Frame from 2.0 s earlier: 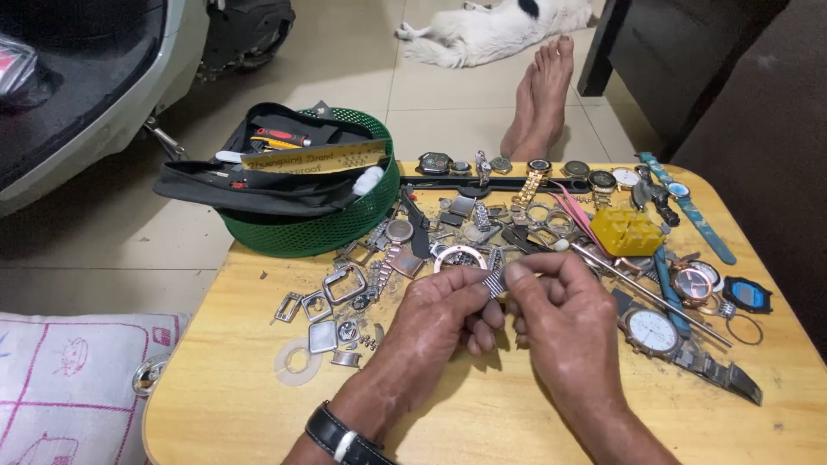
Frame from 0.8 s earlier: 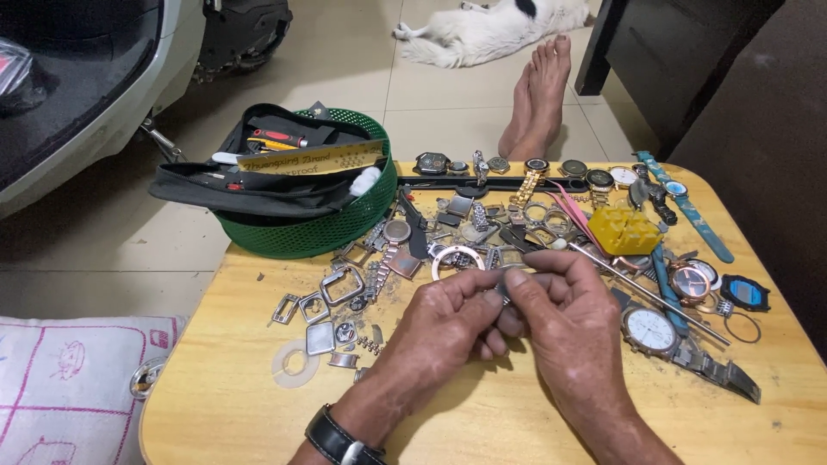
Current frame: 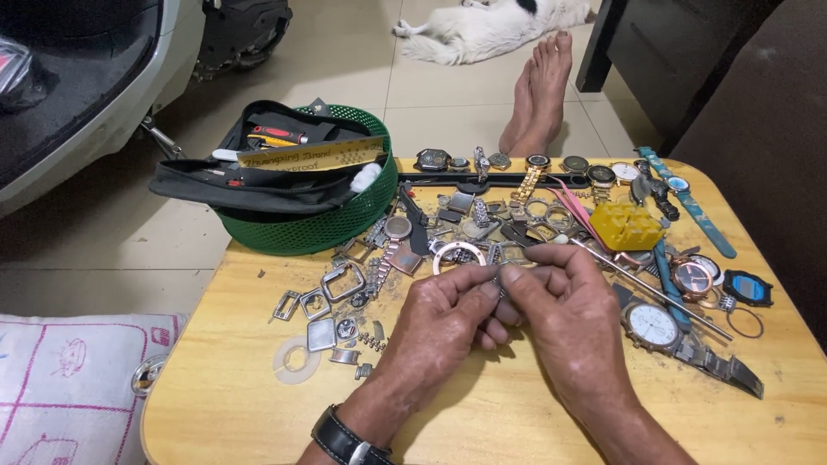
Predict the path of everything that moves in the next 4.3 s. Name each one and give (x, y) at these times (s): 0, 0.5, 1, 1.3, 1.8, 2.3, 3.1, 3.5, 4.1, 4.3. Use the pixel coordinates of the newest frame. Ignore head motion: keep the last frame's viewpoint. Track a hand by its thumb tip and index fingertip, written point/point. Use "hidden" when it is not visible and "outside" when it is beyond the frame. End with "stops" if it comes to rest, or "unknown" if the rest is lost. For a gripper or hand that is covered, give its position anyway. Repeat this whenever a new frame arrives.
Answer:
left hand: (495, 293)/(515, 281) (484, 282)/(500, 296) (482, 281)/(495, 293) (491, 289)/(505, 293) (496, 297)/(517, 286) (493, 293)/(511, 281) (483, 279)/(505, 279) (495, 297)/(504, 284) (489, 298)/(479, 254) (488, 300)/(486, 255)
right hand: (514, 281)/(526, 253) (505, 289)/(511, 279) (518, 277)/(524, 273) (501, 291)/(504, 282) (519, 277)/(515, 271) (521, 275)/(521, 271) (508, 280)/(509, 270) (511, 280)/(515, 268) (508, 284)/(511, 280) (506, 284)/(510, 278)

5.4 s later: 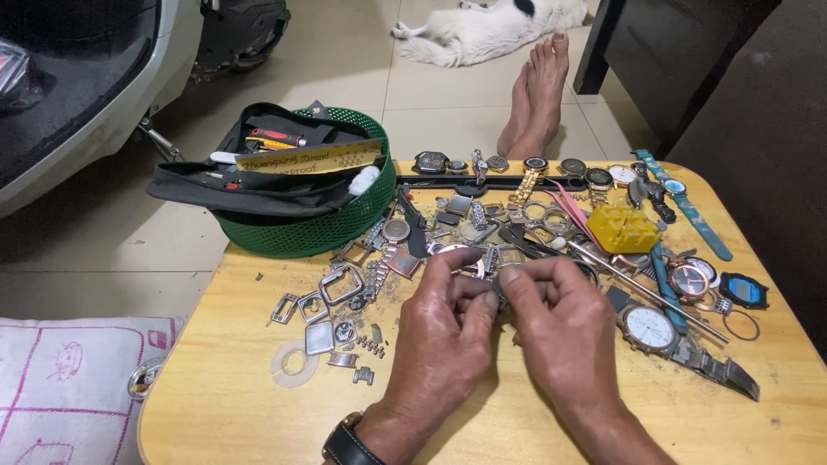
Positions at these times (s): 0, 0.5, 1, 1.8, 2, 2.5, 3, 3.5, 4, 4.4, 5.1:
silver metal watch band: (499, 297) (489, 277) (487, 284) (485, 285) (488, 285) (495, 294) (491, 298) (490, 291) (488, 285) (487, 283) (497, 292)
left hand: (489, 305)/(481, 252) (497, 299)/(493, 271) (482, 301)/(474, 250) (480, 298)/(477, 252) (478, 296)/(475, 250) (485, 303)/(484, 250) (484, 299)/(476, 246) (488, 300)/(477, 248) (483, 300)/(468, 244) (480, 296)/(463, 245) (492, 299)/(502, 294)
right hand: (510, 284)/(512, 282) (506, 285)/(503, 284) (509, 285)/(511, 281) (499, 290)/(501, 273) (506, 281)/(505, 267) (508, 279)/(506, 266) (508, 286)/(505, 275) (501, 293)/(500, 282) (503, 286)/(502, 271) (506, 283)/(505, 269) (510, 285)/(514, 263)

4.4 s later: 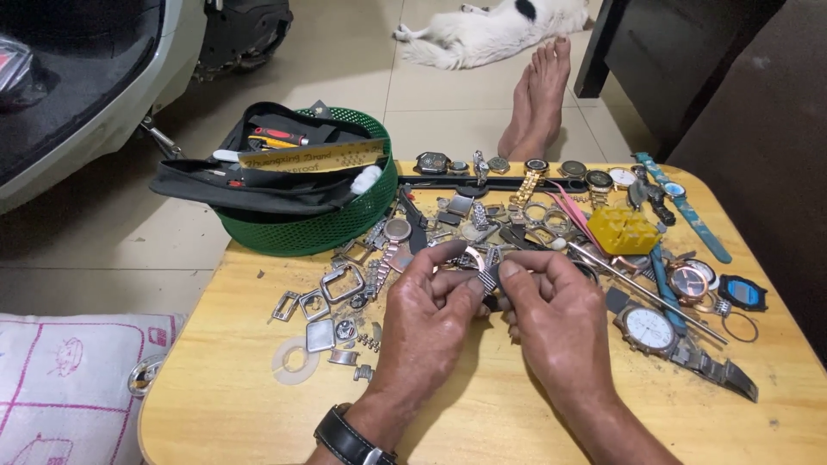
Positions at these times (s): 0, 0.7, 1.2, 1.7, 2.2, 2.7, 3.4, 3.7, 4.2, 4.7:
silver metal watch band: (486, 282) (495, 290) (497, 272) (493, 295) (496, 276) (499, 276) (498, 269) (502, 271) (507, 270) (509, 270)
left hand: (479, 294)/(462, 243) (491, 297)/(501, 292) (482, 297)/(499, 285) (481, 295)/(498, 280) (482, 306)/(487, 273) (491, 309)/(504, 283) (484, 303)/(472, 247) (488, 307)/(473, 240) (493, 313)/(467, 236) (497, 306)/(497, 287)
right hand: (504, 281)/(504, 268) (509, 284)/(512, 261) (497, 291)/(504, 264) (501, 284)/(508, 261) (495, 290)/(503, 254) (500, 287)/(513, 252) stops

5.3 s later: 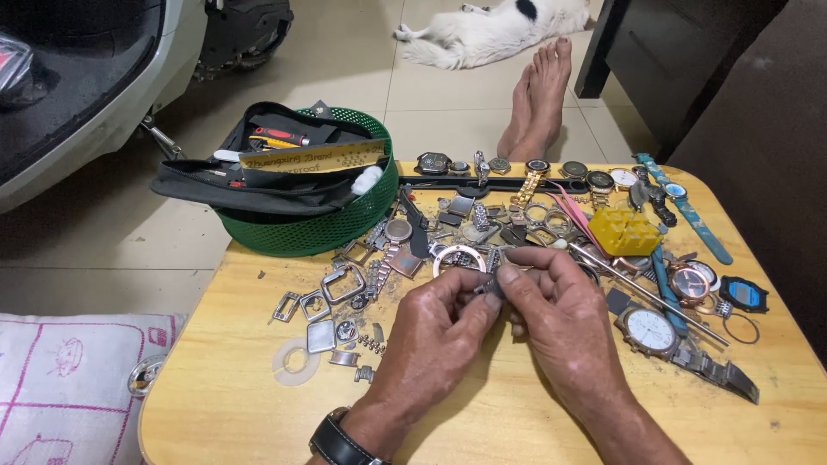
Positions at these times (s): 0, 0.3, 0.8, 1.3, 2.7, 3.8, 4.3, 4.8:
silver metal watch band: (490, 287) (493, 286) (490, 284) (509, 278) (503, 291) (498, 289) (493, 283) (494, 282)
left hand: (495, 310)/(501, 299) (488, 301)/(502, 299) (484, 296)/(503, 296) (485, 301)/(501, 302) (492, 303)/(511, 308) (483, 299)/(503, 305) (488, 298)/(503, 307) (481, 289)/(498, 292)
right hand: (508, 282)/(507, 258) (510, 278)/(513, 258) (505, 286)/(509, 261) (503, 293)/(515, 261) (519, 279)/(530, 259) (516, 273)/(525, 256) (508, 285)/(519, 258) (513, 285)/(527, 252)

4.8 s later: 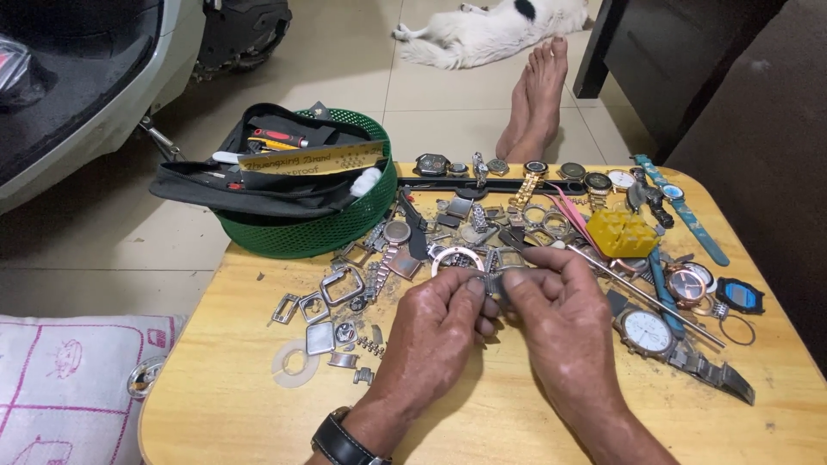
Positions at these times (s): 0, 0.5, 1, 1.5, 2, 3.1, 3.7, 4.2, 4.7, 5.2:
silver metal watch band: (492, 285) (491, 282) (491, 284) (495, 280) (490, 283) (509, 273) (512, 273) (513, 275) (504, 297) (504, 293)
small dark gray sandpaper piece: (501, 287) (492, 294) (494, 291) (489, 299) (490, 296) (497, 291) (492, 287) (494, 288) (504, 277) (509, 271)
left hand: (479, 292)/(497, 295) (483, 294)/(499, 306) (483, 298)/(497, 309) (479, 290)/(497, 296) (482, 294)/(491, 304) (492, 303)/(504, 316) stops
right hand: (512, 288)/(525, 255) (503, 295)/(517, 260) (507, 288)/(516, 264) (503, 298)/(511, 267) (501, 294)/(516, 260) (507, 294)/(519, 255) (502, 289)/(517, 254) (505, 291)/(521, 255) (513, 277)/(527, 256) (517, 274)/(529, 254)

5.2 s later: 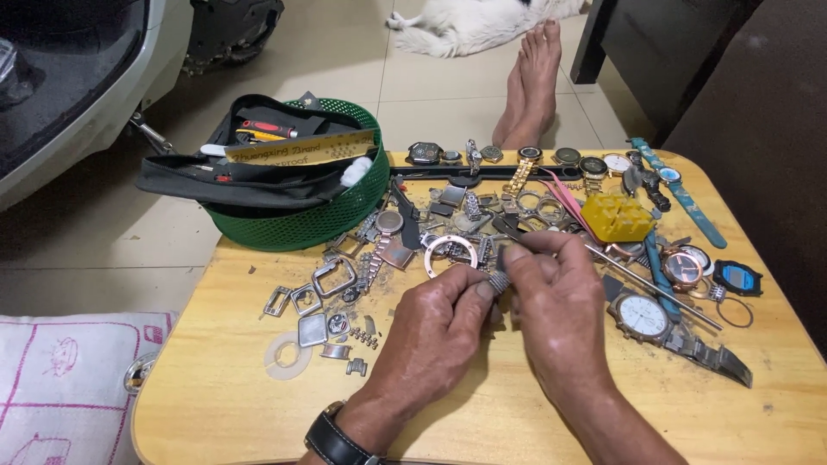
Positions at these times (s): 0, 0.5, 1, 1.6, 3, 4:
silver metal watch band: (498, 280) (488, 280) (506, 262) (488, 271) (478, 275) (484, 271)
small dark gray sandpaper piece: (503, 258) (489, 284) (486, 282) (496, 268) (482, 280) (490, 270)
left hand: (490, 294)/(501, 306) (481, 292)/(491, 299) (485, 294)/(496, 303) (482, 288)/(490, 297) (477, 283)/(487, 290) (477, 280)/(491, 292)
right hand: (511, 261)/(523, 240) (495, 282)/(492, 253) (494, 281)/(512, 244) (506, 264)/(513, 243) (491, 278)/(493, 261) (495, 268)/(501, 256)

